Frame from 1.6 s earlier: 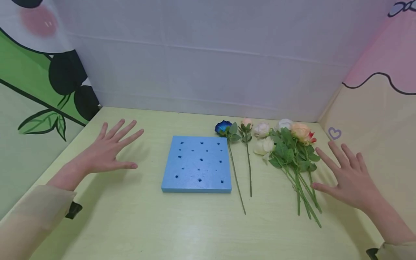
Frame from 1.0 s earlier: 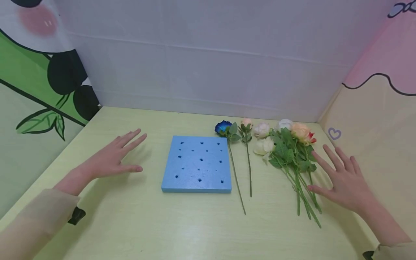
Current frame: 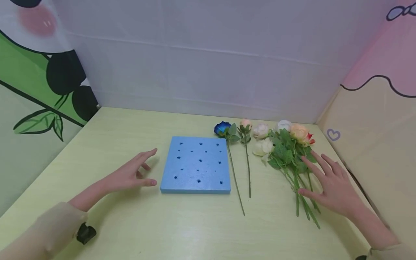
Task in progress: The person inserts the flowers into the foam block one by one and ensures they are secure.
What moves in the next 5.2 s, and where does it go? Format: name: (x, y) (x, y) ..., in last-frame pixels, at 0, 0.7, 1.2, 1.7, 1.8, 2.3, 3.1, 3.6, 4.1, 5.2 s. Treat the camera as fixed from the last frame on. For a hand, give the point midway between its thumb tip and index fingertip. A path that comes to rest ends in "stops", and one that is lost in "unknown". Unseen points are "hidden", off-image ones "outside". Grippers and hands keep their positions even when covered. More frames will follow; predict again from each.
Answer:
left hand: (152, 165) (157, 172) (157, 175) (160, 175) stops
right hand: (294, 174) (290, 174) (290, 172) (291, 173) (291, 173) (288, 175) (284, 180) (284, 182) (284, 185) (289, 181)

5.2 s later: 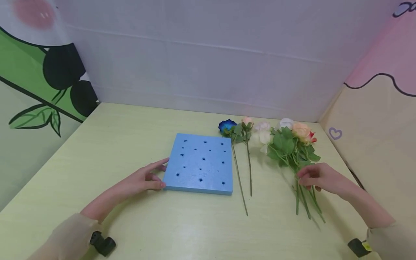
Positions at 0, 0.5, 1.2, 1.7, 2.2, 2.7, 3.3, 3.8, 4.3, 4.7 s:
cream white rose with leafy stem: (282, 153) (285, 139) (270, 119) (252, 102) (231, 94) (205, 93) (186, 94) (182, 94) (182, 97) (182, 99)
right hand: (291, 179) (287, 166) (266, 145) (247, 124) (223, 116) (197, 115) (181, 117) (178, 117) (179, 121) (178, 123)

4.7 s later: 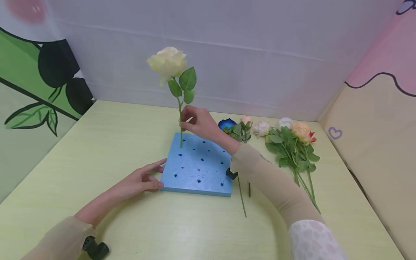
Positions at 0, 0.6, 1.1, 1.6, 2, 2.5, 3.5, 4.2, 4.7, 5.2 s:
cream white rose with leafy stem: (179, 98) (178, 102) (178, 103) stops

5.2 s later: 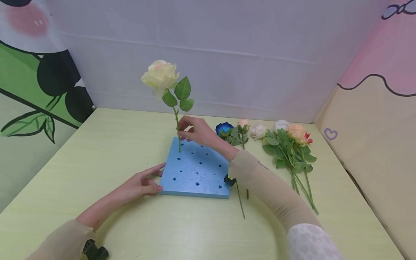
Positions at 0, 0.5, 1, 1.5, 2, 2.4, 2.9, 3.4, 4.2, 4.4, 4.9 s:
right hand: (173, 132) (172, 134) (175, 136) (179, 140) (190, 141) (195, 143) (206, 144) (215, 144) (245, 147) (256, 146) (278, 146)

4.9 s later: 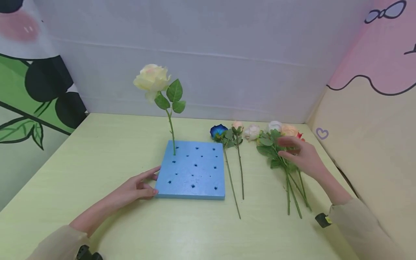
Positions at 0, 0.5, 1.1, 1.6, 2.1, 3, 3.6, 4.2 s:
peach rose with long stem: (287, 158) (287, 158) (287, 158) (287, 158) (287, 158) (287, 157) (288, 151) (280, 141)
right hand: (271, 147) (280, 150) (283, 157) (282, 162) (280, 167) (281, 168) (284, 160) (276, 151)

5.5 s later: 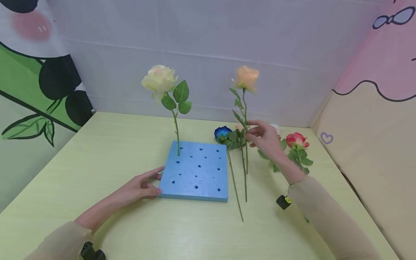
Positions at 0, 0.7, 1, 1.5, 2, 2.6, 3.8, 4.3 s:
peach rose with long stem: (246, 118) (224, 109) (216, 106) (207, 104) (199, 105) (196, 104) (195, 107) (194, 108)
right hand: (239, 129) (218, 121) (209, 120) (200, 119) (191, 119) (188, 119) (186, 124) (186, 126)

